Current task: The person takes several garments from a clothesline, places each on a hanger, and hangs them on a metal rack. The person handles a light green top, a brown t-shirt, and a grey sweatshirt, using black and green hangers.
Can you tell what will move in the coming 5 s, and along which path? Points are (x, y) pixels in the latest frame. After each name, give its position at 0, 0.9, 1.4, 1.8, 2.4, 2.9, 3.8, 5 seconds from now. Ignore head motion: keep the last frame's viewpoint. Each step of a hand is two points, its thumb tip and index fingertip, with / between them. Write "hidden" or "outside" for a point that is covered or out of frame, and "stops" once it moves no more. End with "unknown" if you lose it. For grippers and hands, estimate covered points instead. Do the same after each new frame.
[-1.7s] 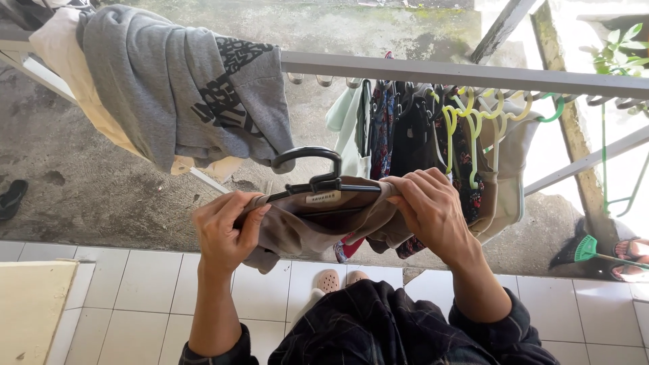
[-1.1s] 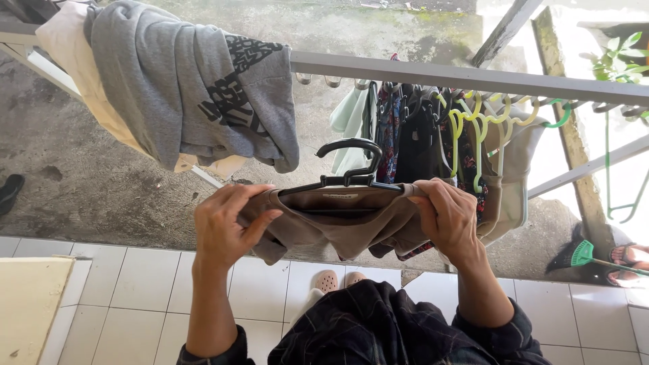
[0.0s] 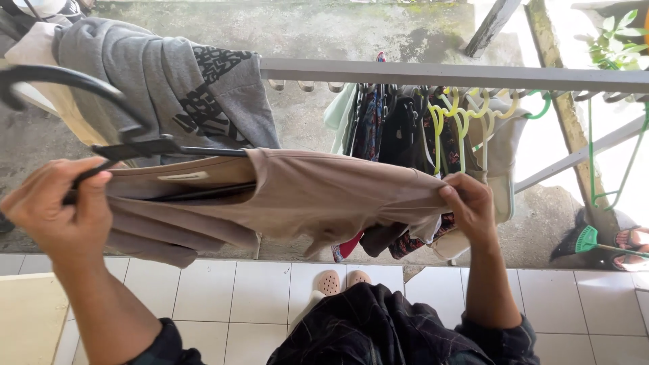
brown t-shirt: (269, 203) (274, 177) (305, 142) (309, 132) (305, 139) (297, 138) (286, 147) (341, 188)
black plastic hanger: (147, 147) (111, 92) (151, 38) (188, 36) (182, 46) (170, 50) (133, 49) (334, 118)
left hand: (102, 166)/(102, 164) (77, 120)/(84, 132) (132, 76)/(142, 83) (171, 69)/(164, 89) (164, 79)/(158, 93) (153, 82)/(147, 97) (113, 86)/(124, 91) (276, 143)/(271, 136)
right hand: (443, 188)/(438, 193) (433, 193)/(458, 194) (489, 119)/(497, 112) (432, 168)/(442, 176) (423, 177)/(426, 175) (433, 177)/(438, 186) (471, 167)/(475, 169) (430, 140)/(425, 103)

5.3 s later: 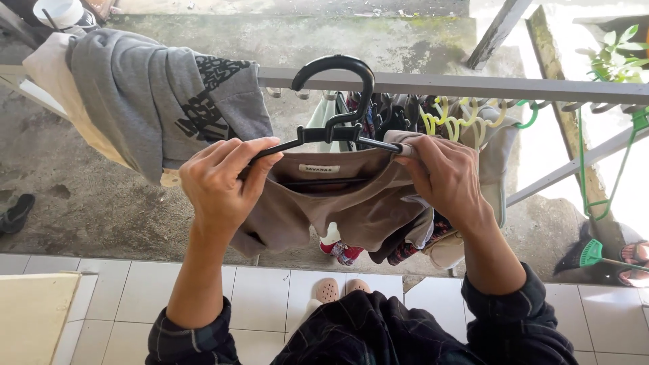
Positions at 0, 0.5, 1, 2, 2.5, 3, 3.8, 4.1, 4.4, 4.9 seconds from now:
brown t-shirt: (330, 203) (352, 192) (379, 164) (396, 160) (398, 166) (391, 179) (339, 222) (325, 224) (309, 214) (272, 204)
black plastic hanger: (331, 134) (426, 99) (507, 61) (509, 58) (505, 66) (454, 101) (342, 174) (292, 172) (246, 166) (170, 152)
left hand: (280, 153)/(277, 144) (276, 194)/(264, 197) (225, 201)/(230, 206) (263, 194)/(269, 195) (267, 198)/(271, 198) (285, 204)/(277, 199) (303, 194)/(290, 193) (252, 193)/(243, 192) (213, 180)/(208, 180) (135, 173)/(137, 167)
right hand: (400, 157)/(408, 157) (486, 134)/(496, 153) (545, 127)/(550, 144) (541, 122)/(557, 156) (536, 127)/(552, 161) (497, 149)/(511, 173) (408, 195)/(414, 195) (403, 194)/(402, 190) (379, 202)/(383, 198) (370, 191)/(382, 203)

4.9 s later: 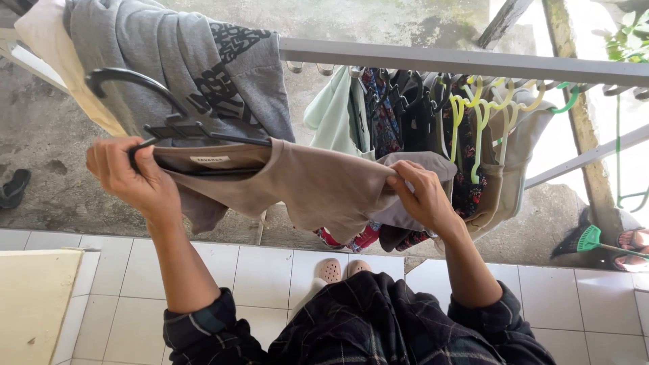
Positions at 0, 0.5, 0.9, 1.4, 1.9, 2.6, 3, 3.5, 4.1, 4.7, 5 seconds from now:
brown t-shirt: (289, 188) (276, 178) (283, 184) (272, 185) (316, 219) (363, 207) (354, 201) (352, 197) (345, 191) stops
black plastic hanger: (180, 130) (179, 119) (203, 119) (226, 143) (314, 154) (362, 150) (367, 139) (361, 130) (361, 108) (359, 105) (358, 98)
left hand: (144, 153)/(145, 145) (148, 140)/(150, 138) (173, 132)/(172, 134) (195, 146)/(194, 138) (282, 150)/(277, 140) (343, 142)/(337, 126) (346, 136)/(336, 113) (354, 125)/(356, 107) (352, 92)/(354, 73) (360, 91)/(357, 76) (362, 97)/(358, 83)
right hand: (390, 176)/(401, 188) (366, 192)/(375, 202) (361, 226)/(371, 226) (340, 207)/(337, 178) (341, 208)/(340, 179) (377, 147)/(371, 147) (379, 137)/(374, 137) (370, 132)/(366, 133) (363, 111)/(358, 112) (363, 100)/(360, 106) (356, 104)/(357, 113)

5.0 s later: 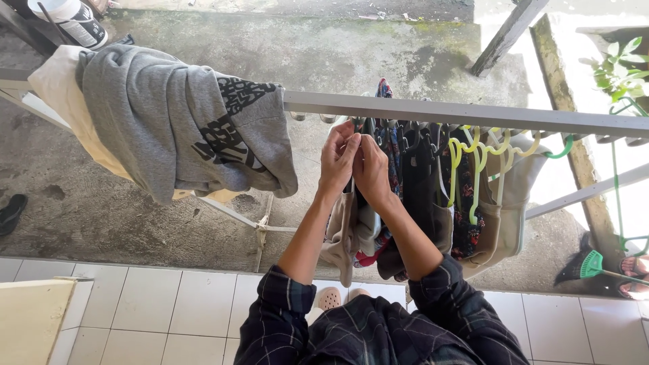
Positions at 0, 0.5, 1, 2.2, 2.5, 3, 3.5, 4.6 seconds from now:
brown t-shirt: (340, 228) (342, 186) (337, 205) (339, 189) (316, 182) (287, 188) (320, 200) (239, 276)
black plastic hanger: (356, 137) (353, 147) (335, 153) (348, 148) (329, 145) (317, 144) (344, 151) (332, 146)
light green top: (367, 223) (367, 223) (373, 187) (378, 184) (368, 188) (373, 185) (374, 187) (343, 260)
left hand: (359, 137)/(355, 122) (348, 231)/(340, 213) (316, 219)/(308, 209) (358, 206)/(348, 191) (317, 200)/(309, 192) (302, 194)/(295, 189) (350, 231)/(330, 204) (324, 217)/(318, 200)
right hand: (354, 143)/(354, 152) (360, 199)/(353, 173) (376, 202)/(381, 178) (358, 182)/(364, 167) (379, 175)/(389, 162) (387, 175)/(400, 165) (364, 190)/(374, 174) (310, 184)/(304, 167)

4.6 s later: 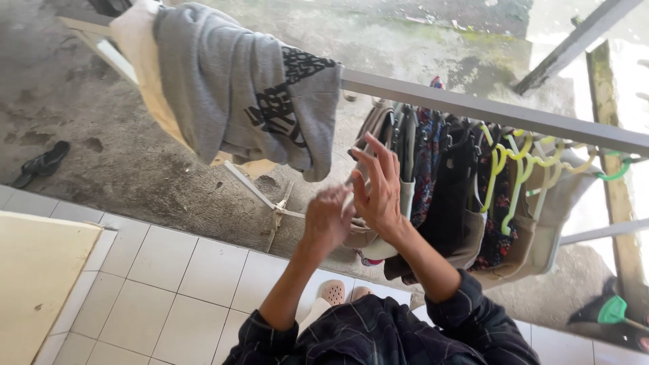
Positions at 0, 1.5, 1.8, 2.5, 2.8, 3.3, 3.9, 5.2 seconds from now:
brown t-shirt: (370, 152) (370, 152) (370, 152) (370, 152) (370, 152) (370, 152) (370, 152) (373, 176)
grey printed sweatshirt: (245, 89) (240, 104) (245, 91) (268, 94) (270, 93) (286, 94) (244, 150) (233, 224)
left hand: (355, 206)/(351, 189) (240, 56)/(244, 57) (312, 58)/(317, 54) (265, 84)/(241, 64) (317, 102)/(307, 70) (360, 158)/(356, 135) (281, 132)/(243, 117) (261, 211)/(254, 195)
right hand: (354, 169)/(351, 151) (292, 55)/(296, 51) (308, 41)/(295, 17) (309, 47)/(300, 47) (326, 18)/(306, 22) (299, 48)/(311, 48) (269, 187)/(251, 164) (370, 220)/(373, 203)

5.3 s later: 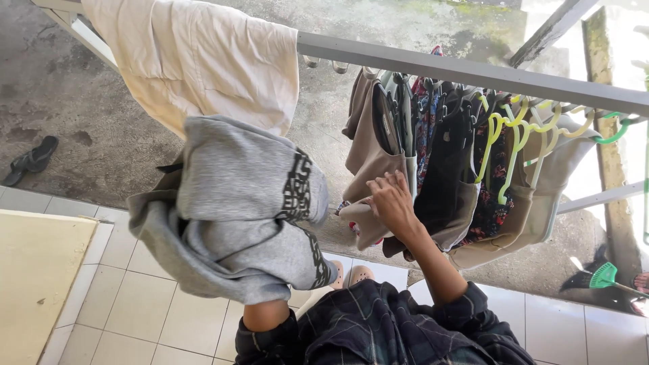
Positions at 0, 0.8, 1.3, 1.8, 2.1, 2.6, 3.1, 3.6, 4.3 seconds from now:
brown t-shirt: (370, 157) (408, 139) stops
grey printed sweatshirt: (238, 211) (362, 195) (382, 211) (408, 205) (407, 208) (363, 205) (324, 190) (316, 177) (322, 187)
left hand: (258, 198)/(252, 183) (320, 181)/(326, 172) (331, 192)/(340, 177) (372, 236)/(351, 205) (356, 212)/(361, 208) (278, 156)/(293, 157) (257, 126)/(278, 128) (257, 120)/(279, 124) (246, 115)/(265, 119)
right hand: (368, 200)/(369, 183) (409, 189)/(417, 177) (427, 194)/(439, 175) (431, 181)/(443, 174) (437, 178)/(450, 171) (432, 194)/(443, 189) (374, 221)/(375, 197) (350, 222)/(358, 197) (368, 240)/(369, 236)

